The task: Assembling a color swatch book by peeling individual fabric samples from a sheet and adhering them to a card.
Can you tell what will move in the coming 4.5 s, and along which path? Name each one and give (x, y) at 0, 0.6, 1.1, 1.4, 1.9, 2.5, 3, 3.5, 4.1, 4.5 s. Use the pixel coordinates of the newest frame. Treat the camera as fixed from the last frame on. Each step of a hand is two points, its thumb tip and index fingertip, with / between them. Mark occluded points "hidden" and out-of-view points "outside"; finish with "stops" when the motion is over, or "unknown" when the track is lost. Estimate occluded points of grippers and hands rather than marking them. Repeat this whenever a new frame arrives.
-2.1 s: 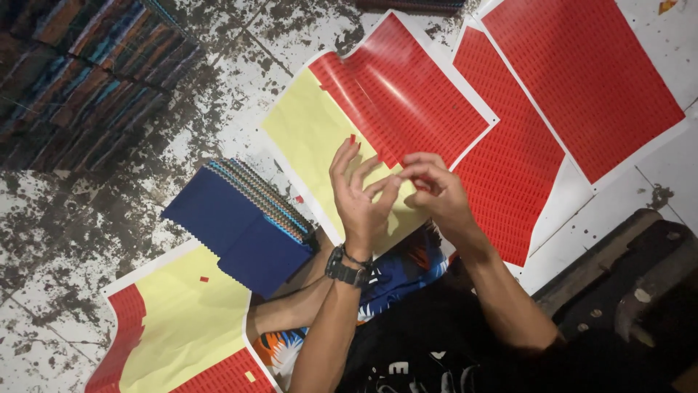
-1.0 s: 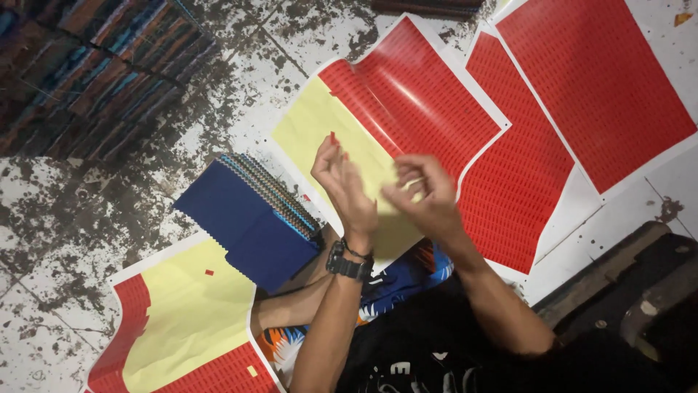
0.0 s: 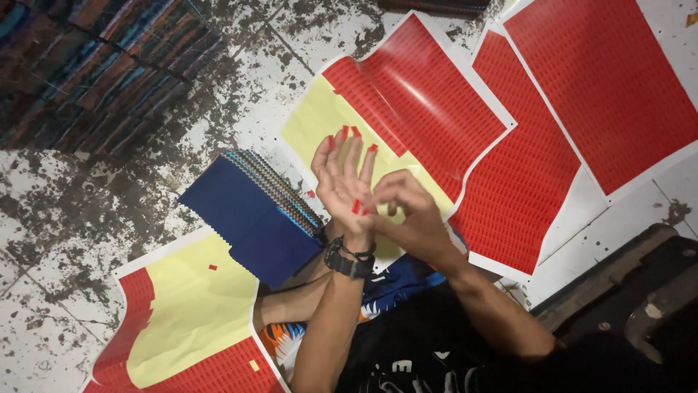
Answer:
stack of fabric swatches: (254, 216) (254, 216) (254, 216) (254, 216) (254, 216) (260, 228) (268, 220) (272, 215) (267, 218) (264, 222)
small red sticker: hidden hidden hidden hidden (173, 255) (183, 216) (182, 210) (179, 210) hidden hidden
small red sticker: hidden hidden hidden hidden hidden hidden hidden hidden (166, 231) (184, 228)
small red sticker: (357, 206) (353, 205) (351, 204) (306, 213) hidden hidden hidden hidden hidden hidden
small red sticker: hidden hidden (359, 214) (316, 224) hidden hidden hidden hidden hidden hidden
left hand: (326, 166)/(326, 137) (394, 182)/(356, 140) (319, 160)/(316, 137) (266, 176)/(282, 144) (138, 269)/(175, 245) (193, 237)/(172, 227) (202, 227)/(186, 219) (199, 228)/(180, 214) (175, 244)/(125, 232) (186, 239)/(144, 219)
right hand: (362, 219)/(368, 204) (397, 158)/(406, 155) (358, 220)/(363, 207) (342, 184)/(346, 160) (192, 248)/(189, 243) (193, 214)/(196, 214) (190, 205)/(197, 206) (203, 190)/(193, 174) (199, 215)/(207, 215) (196, 222)/(195, 219)

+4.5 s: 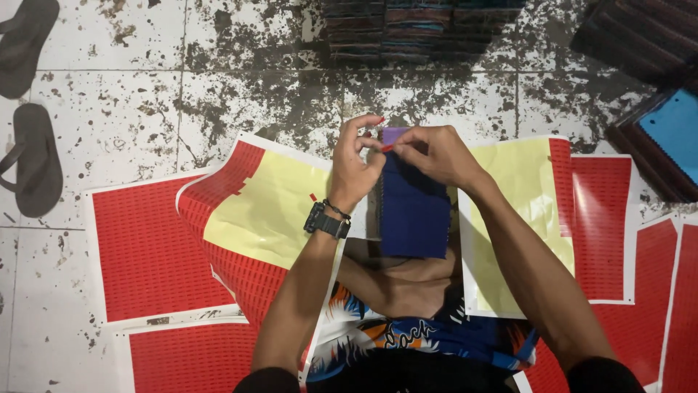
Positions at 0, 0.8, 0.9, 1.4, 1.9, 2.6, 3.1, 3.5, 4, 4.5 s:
small red sticker: (387, 147) (392, 129) (394, 128) hidden hidden hidden hidden hidden hidden hidden
small red sticker: hidden hidden hidden (373, 129) (392, 136) (391, 130) hidden hidden hidden hidden
small red sticker: hidden hidden hidden hidden hidden hidden hidden (383, 148) (394, 138) (390, 129)
left hand: (375, 155)/(379, 116) (379, 155)/(389, 137) (380, 156)/(390, 138) (367, 152)/(373, 116) (378, 155)/(381, 117) (373, 151)/(388, 140) (356, 155)/(375, 127) (365, 148)/(365, 115) (365, 148)/(378, 129) (375, 152)/(389, 139)
right hand: (399, 152)/(398, 149) (401, 138)/(401, 140) (401, 137)/(405, 132) (404, 140)/(411, 147) (403, 140)/(399, 142) (400, 144)/(398, 139) (397, 133)/(405, 136) (400, 154)/(400, 144) (405, 142)/(403, 142) (400, 139)/(400, 138)

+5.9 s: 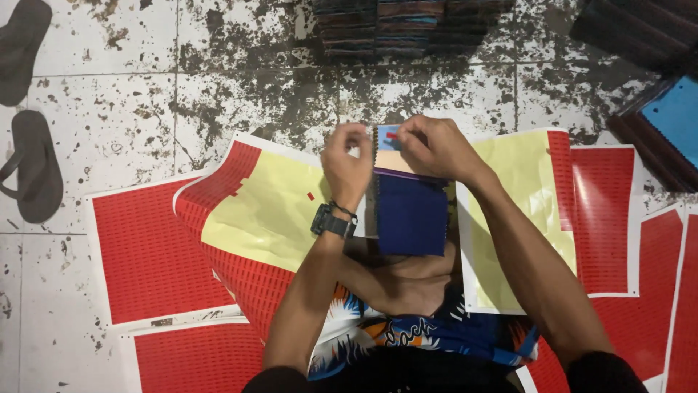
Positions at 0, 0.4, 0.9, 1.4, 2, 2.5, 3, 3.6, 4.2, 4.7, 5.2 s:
small red sticker: hidden hidden hidden hidden (382, 164) (388, 133) (386, 130) (385, 133) hidden hidden hidden
small red sticker: hidden hidden hidden hidden hidden hidden hidden hidden hidden (376, 167) (387, 141)
left hand: (364, 135)/(366, 129) (382, 153)/(385, 143) (382, 152)/(386, 136) (363, 122)/(366, 112) (366, 115)/(377, 106) (378, 149)/(381, 144) (377, 148)/(384, 135) (365, 143)/(367, 134) (369, 137)/(370, 136) (363, 109)/(391, 95) (353, 126)/(354, 119)
right hand: (402, 139)/(401, 139) (399, 139)/(401, 139) (406, 134)/(406, 129) (401, 135)/(406, 141) (394, 166)/(392, 164) (399, 135)/(397, 139) (403, 137)/(407, 130) (398, 131)/(398, 124) (400, 135)/(405, 141) (387, 175)/(382, 169) (398, 150)/(390, 150)

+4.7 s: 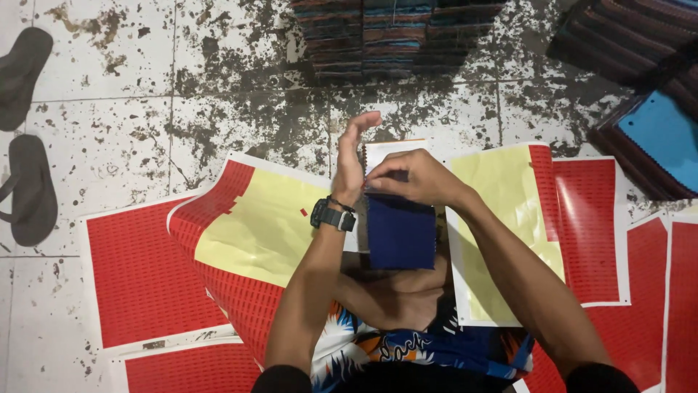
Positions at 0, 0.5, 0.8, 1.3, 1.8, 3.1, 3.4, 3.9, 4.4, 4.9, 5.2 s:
stack of fabric swatches: (400, 205) (400, 203) (402, 205) (403, 204) (403, 204) (400, 199) (398, 199) (388, 199) (387, 197) (386, 200) (397, 200)
small red sticker: (365, 181) (375, 155) (377, 148) (378, 148) (378, 147) hidden hidden hidden hidden hidden hidden
left hand: (352, 125)/(378, 111) (343, 141)/(344, 135) (356, 159)/(361, 152) (360, 160)/(375, 150) (358, 163)/(367, 144) (351, 162)/(370, 144) (357, 171)/(371, 145) (356, 165)/(378, 165) (360, 170)/(352, 147) (370, 210)/(350, 182) (390, 211)/(366, 168)
right hand: (376, 188)/(371, 183) (386, 164)/(379, 164) (388, 157)/(383, 158) (384, 153)/(387, 153) (398, 145)/(400, 148) (422, 186)/(394, 140) (406, 150)/(395, 136) (420, 218)/(417, 198) (403, 234)/(405, 212) (405, 195)/(427, 165) (439, 208)/(462, 170)

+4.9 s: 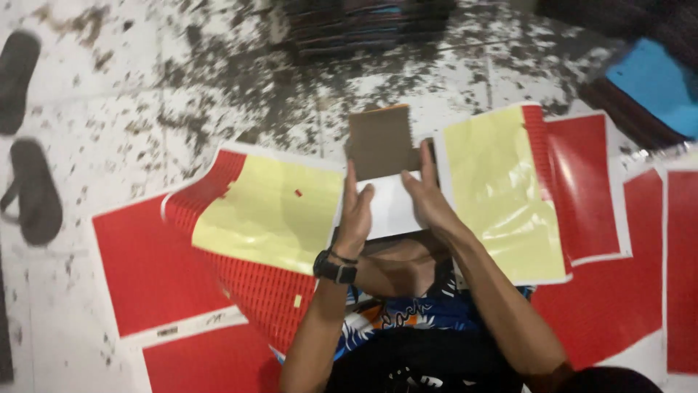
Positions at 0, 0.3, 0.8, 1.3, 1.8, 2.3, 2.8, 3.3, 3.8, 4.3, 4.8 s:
left hand: (370, 188)/(350, 162) (390, 186)/(363, 145) (528, 237)/(542, 201) (535, 234)/(552, 202) (540, 221)/(552, 199) (547, 233)/(560, 189) (560, 220)/(542, 173) (537, 224)/(547, 176) (547, 201)/(518, 153) (534, 222)/(542, 167) (552, 206)/(532, 155)
right hand: (404, 170)/(425, 140) (439, 181)/(460, 142) (534, 216)/(549, 211) (553, 214)/(558, 211) (538, 210)/(550, 209) (532, 214)/(546, 212) (532, 234)/(546, 220) (541, 208)/(552, 205) (545, 218)/(556, 202) (540, 198)/(545, 199) (553, 215)/(550, 215)

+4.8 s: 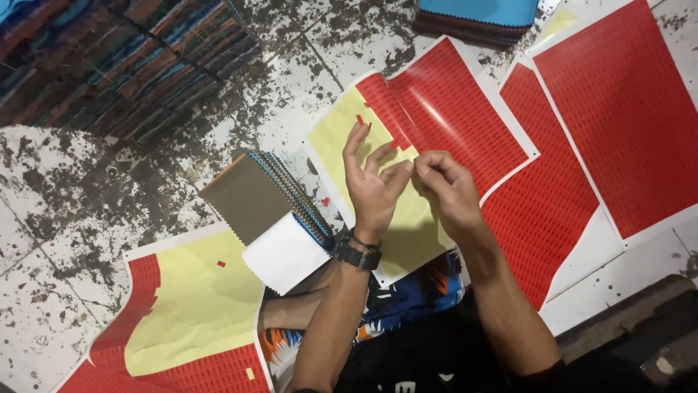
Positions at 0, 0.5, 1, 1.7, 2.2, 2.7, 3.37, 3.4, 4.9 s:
stack of fabric swatches: (269, 218) (269, 218) (269, 218) (269, 218) (269, 218) (269, 218) (284, 221) (286, 219) (294, 211)
small red sticker: hidden hidden hidden hidden (376, 134) (262, 181) (212, 208) (213, 208) hidden
small red sticker: hidden hidden hidden hidden (351, 118) (241, 156) hidden hidden (201, 222)
left hand: (410, 164)/(366, 128) (408, 171)/(376, 125) (352, 139)/(327, 120) (405, 166)/(367, 116) (322, 145)/(321, 120) (234, 187)/(264, 172) (208, 230)/(194, 219) (211, 227)/(202, 219) (204, 230)/(166, 209)
right hand: (421, 168)/(419, 168) (408, 156)/(416, 146) (400, 169)/(404, 168) (406, 148)/(410, 144) (366, 208)/(374, 198) (292, 178)/(286, 167) (224, 208)/(223, 206) (223, 206)/(223, 205) (238, 223)/(230, 212)

